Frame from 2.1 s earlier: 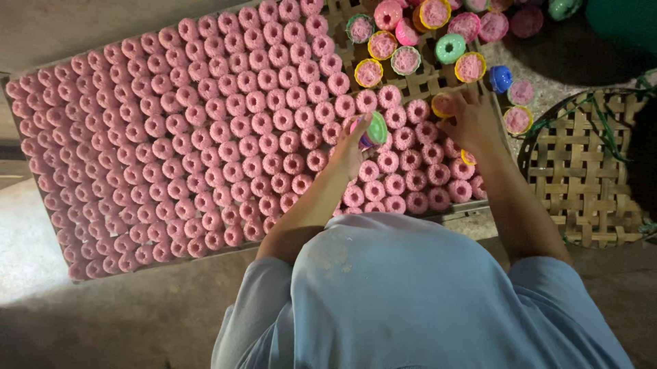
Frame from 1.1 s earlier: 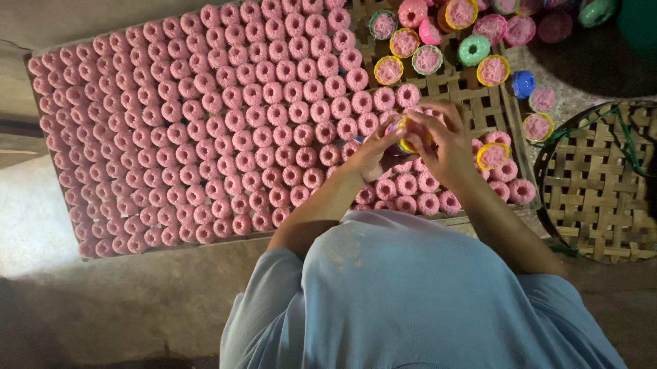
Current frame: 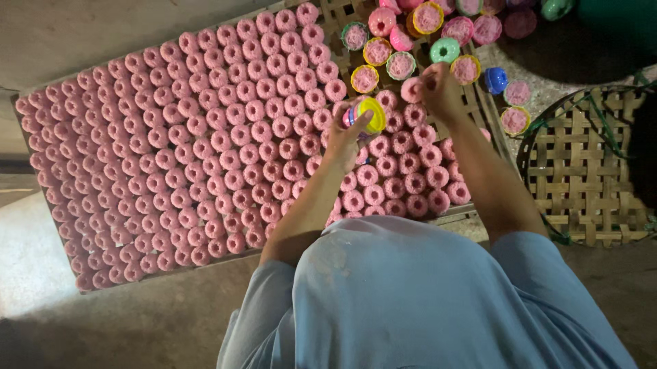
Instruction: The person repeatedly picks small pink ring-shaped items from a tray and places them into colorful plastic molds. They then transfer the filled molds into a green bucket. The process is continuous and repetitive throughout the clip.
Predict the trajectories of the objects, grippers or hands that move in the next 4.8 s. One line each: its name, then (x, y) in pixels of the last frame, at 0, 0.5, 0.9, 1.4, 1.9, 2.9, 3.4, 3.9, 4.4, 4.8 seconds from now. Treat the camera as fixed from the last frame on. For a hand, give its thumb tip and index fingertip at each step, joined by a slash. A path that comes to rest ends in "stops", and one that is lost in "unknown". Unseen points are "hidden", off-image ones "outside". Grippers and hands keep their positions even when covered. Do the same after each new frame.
stack of colorful plastic molds: (354, 117) (408, 98) (525, 53) outside hidden hidden hidden hidden hidden hidden
yellow plastic mold: (372, 115) (425, 99) hidden hidden hidden hidden hidden hidden hidden hidden
blue plastic mold: (496, 80) (496, 80) (502, 81) (506, 75) (426, 89) (399, 131) (407, 138) (420, 125) (424, 103) (401, 123)
yellow plastic mold: (473, 149) (473, 149) (473, 149) (473, 149) (473, 149) (473, 149) (467, 142) (441, 129) (453, 104) (424, 120)
pink molded ring: (413, 90) (414, 103) (415, 114) hidden hidden hidden hidden hidden hidden hidden
pink molded ring: (477, 149) (477, 149) (477, 149) (477, 149) (477, 149) (473, 146) (471, 145) (455, 127) (472, 94) (454, 93)
left hand: (367, 114)/(358, 105) (429, 115)/(396, 68) (486, 114)/(506, 79) (509, 78)/(516, 58) (421, 80)/(431, 74) (405, 138)/(408, 119) (399, 138)/(416, 129) (434, 123)/(442, 112) (451, 97)/(439, 85) (417, 112)/(404, 103)
right hand: (417, 82)/(426, 72) (430, 96)/(423, 78) unknown

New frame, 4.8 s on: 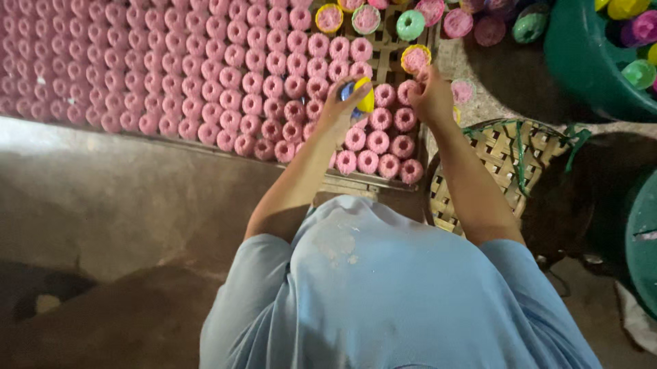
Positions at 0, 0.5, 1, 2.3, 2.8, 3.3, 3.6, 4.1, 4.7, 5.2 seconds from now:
blue plastic mold: (350, 94) (454, 64) hidden hidden hidden hidden hidden hidden hidden hidden
yellow plastic mold: (364, 95) (476, 58) hidden hidden hidden hidden hidden hidden hidden hidden
yellow plastic mold: (444, 125) (444, 125) (444, 125) (441, 114) (398, 125) (363, 110) (338, 98) (345, 100) (374, 111) (372, 92)
yellow plastic mold: (416, 58) (416, 58) (416, 58) (416, 58) (416, 58) (416, 58) (416, 58) (401, 60) (378, 87) (386, 84)
pink molded ring: hidden hidden hidden (442, 115) (399, 125) (385, 101) (385, 83) (385, 83) hidden hidden
left hand: (365, 88)/(361, 80) (449, 112)/(442, 45) (393, 136)/(397, 130) (424, 105)/(428, 101) (392, 109)/(404, 105) (367, 101)/(371, 94) (340, 90)/(343, 83) (346, 89)/(351, 85) (373, 88)/(389, 84) (389, 92)/(391, 82)
right hand: (412, 86)/(418, 80) (464, 63)/(473, 43) unknown

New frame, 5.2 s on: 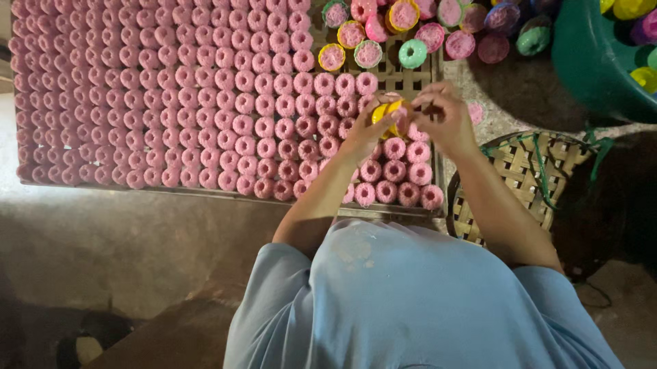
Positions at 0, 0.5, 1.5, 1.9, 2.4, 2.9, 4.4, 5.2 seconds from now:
yellow plastic mold: (381, 118) (379, 103) (414, 89) outside hidden hidden hidden hidden
yellow plastic mold: (396, 117) (393, 98) (417, 81) outside hidden hidden hidden hidden
pale green plastic mold: (474, 113) (474, 113) (474, 113) (474, 113) (447, 107) (400, 120) (357, 125) (377, 112)
mint green plastic mold: (413, 53) (413, 53) (413, 53) (413, 53) (413, 53) (413, 53) (413, 53) (397, 97)
pink molded ring: hidden hidden hidden hidden (454, 107) (412, 123) (391, 87) (389, 84)
left hand: (398, 115)/(398, 104) (402, 107)/(398, 92) (425, 95)/(416, 58) (429, 122)/(429, 83) (421, 113)/(417, 96) (402, 122)/(408, 113) (349, 114)/(354, 107) (365, 94)/(389, 95)
right hand: (411, 118)/(415, 110) (428, 96)/(421, 95) (434, 87)/(429, 68) (632, 38)/outside (437, 123)/(456, 94) (413, 133)/(415, 126) (391, 85)/(395, 77) (399, 105)/(402, 83)

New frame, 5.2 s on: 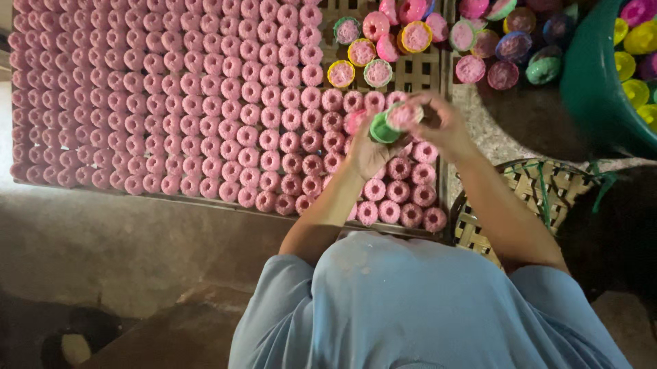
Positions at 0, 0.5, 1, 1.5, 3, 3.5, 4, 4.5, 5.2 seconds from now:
pale green plastic mold: (383, 128) (389, 153) (389, 159) (369, 145) (368, 150) (361, 155) (359, 157) (358, 153) hidden
mint green plastic mold: (404, 116) (397, 140) (398, 152) (379, 139) (372, 150) (365, 156) (364, 159) (363, 155) hidden
bright pink plastic mold: (356, 122) (356, 122) (356, 122) hidden (387, 187) (384, 188) (380, 183) (378, 174) hidden
pink molded ring: (403, 116) (409, 143) (422, 141) (436, 92) (419, 105) stops
pink molded ring: hidden hidden hidden hidden (391, 159) (397, 157) (451, 113) (438, 115) (437, 115)
left hand: (371, 109)/(396, 111) (394, 134)/(402, 124) (389, 145)/(394, 136) (367, 134)/(371, 124) (378, 153)/(383, 138) (375, 155)/(374, 144) (374, 157)/(371, 145) (373, 152)/(371, 141) (349, 181)/(356, 168)
right hand: (406, 124)/(411, 102) (408, 156)/(410, 137) (426, 142)/(425, 137) (447, 83)/(430, 86) (389, 170)/(390, 154) (413, 156)/(408, 149) (452, 106)/(461, 95) (432, 115)/(444, 90) (611, 56)/(633, 39)

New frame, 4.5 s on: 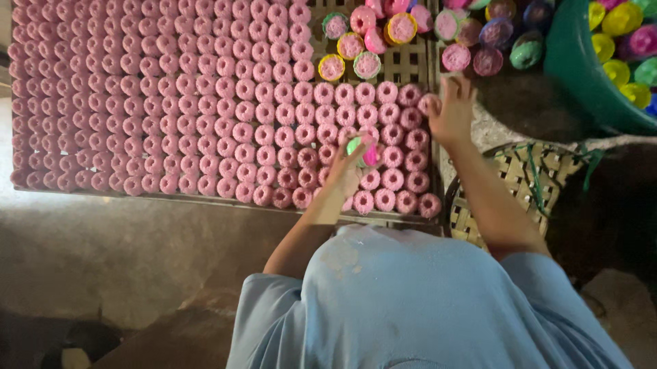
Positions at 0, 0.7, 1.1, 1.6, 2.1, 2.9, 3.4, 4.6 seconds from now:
yellow plastic mold: (331, 68) (331, 68) (328, 66) (280, 111) (300, 122) (294, 114) (293, 94) (280, 91)
teal green plastic mold: (335, 26) (335, 26) (335, 26) (335, 26) (335, 26) (335, 26) (297, 52) (297, 91)
pink molded ring: hidden hidden hidden hidden (312, 116) (342, 84) hidden (334, 77)
pink molded ring: hidden hidden hidden hidden hidden hidden (310, 55) (340, 55)
left hand: (367, 144)/(365, 135) (345, 173)/(351, 160) (321, 151)/(327, 144) (281, 99)/(304, 96) (301, 107)/(313, 104) (292, 98)/(304, 96) (285, 81)/(304, 81) (298, 89)/(298, 81)
right hand: (423, 106)/(433, 80) (595, 41)/(614, 22) (324, 81)/(321, 56) (295, 129)/(283, 97) (322, 112)/(321, 105) (342, 84)/(347, 73) (301, 75)/(304, 39) (339, 45)/(340, 37)

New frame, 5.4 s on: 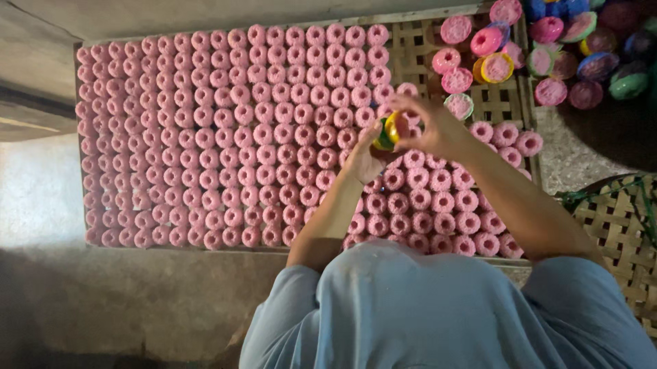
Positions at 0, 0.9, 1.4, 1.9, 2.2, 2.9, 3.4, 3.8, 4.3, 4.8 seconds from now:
yellow plastic mold: (378, 139) (369, 138) (354, 140) (362, 137) (370, 134) (380, 135) (368, 135) (352, 139) (350, 138) (372, 147)
teal green plastic mold: (384, 134) (377, 142) (361, 144) (369, 141) (377, 141) (376, 142) (375, 142) (359, 144) (357, 142) hidden
yellow plastic mold: (393, 128) (384, 147) (367, 147) (377, 144) (383, 135) (382, 142) (381, 146) (364, 147) (362, 145) hidden
light pink plastic mold: (447, 60) (447, 60) (447, 60) (442, 58) (418, 74) (396, 142) (386, 140) (370, 138) (367, 135) hidden
bright pink plastic mold: (457, 29) (457, 29) (457, 29) (457, 29) (457, 29) (457, 29) (457, 29) (457, 29) (419, 79) (381, 130)
pink molded ring: (401, 126) (402, 131) (400, 77) stops
pink molded ring: hidden hidden hidden hidden hidden (403, 141) (397, 119) (405, 47) (400, 54) (400, 54)
left hand: (378, 127)/(390, 117) (381, 133)/(380, 125) (363, 132)/(362, 127) (371, 129)/(369, 123) (372, 124)/(381, 116) (389, 132)/(394, 122) (379, 127)/(377, 123) (360, 132)/(356, 127) (357, 129)/(359, 124) (364, 124)/(380, 117)
right hand: (397, 144)/(395, 98) (404, 131)/(408, 108) (398, 71)/(398, 61) (428, 69)/(441, 44) (429, 75)/(421, 56) (405, 149)/(407, 138) (405, 118)/(404, 105) (402, 35)/(410, 27) (436, 39)/(444, 11) (388, 152)/(378, 117)

